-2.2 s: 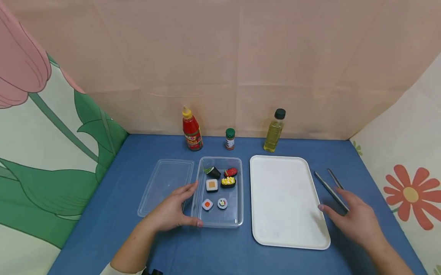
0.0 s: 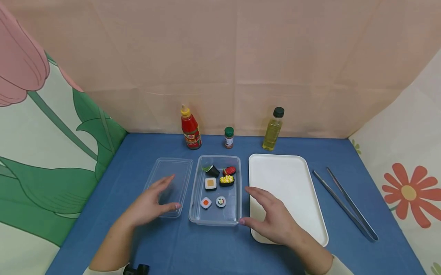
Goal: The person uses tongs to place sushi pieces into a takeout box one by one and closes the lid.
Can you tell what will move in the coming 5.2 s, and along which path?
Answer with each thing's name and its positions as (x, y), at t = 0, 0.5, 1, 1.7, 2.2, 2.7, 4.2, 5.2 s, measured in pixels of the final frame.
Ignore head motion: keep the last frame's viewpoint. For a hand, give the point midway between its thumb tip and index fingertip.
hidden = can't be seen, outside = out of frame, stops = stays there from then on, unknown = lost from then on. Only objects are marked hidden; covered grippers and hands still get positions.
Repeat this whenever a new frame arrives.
clear plastic lid: (166, 186) (166, 186) (166, 186) (166, 186) (166, 186) (164, 187) (182, 166) (206, 170)
left hand: (175, 190) (159, 187) (150, 192) (145, 199) (144, 203) (141, 204) (160, 183) (173, 170)
right hand: (238, 204) (215, 208) (185, 220) (158, 223) (163, 215) (164, 212) (202, 185) (233, 184)

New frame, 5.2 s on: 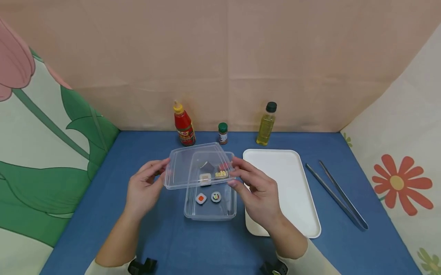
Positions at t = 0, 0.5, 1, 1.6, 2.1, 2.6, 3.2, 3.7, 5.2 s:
clear plastic lid: (200, 166) (196, 166) (196, 158) (207, 163) (209, 178) (210, 183) stops
left hand: (167, 167) (166, 169) (169, 172) (179, 168) (184, 172) (187, 176) (187, 179) (188, 192) (191, 194)
right hand: (227, 180) (232, 169) (227, 166) (229, 170) (230, 176) (230, 178) (229, 182) (227, 188) (227, 193)

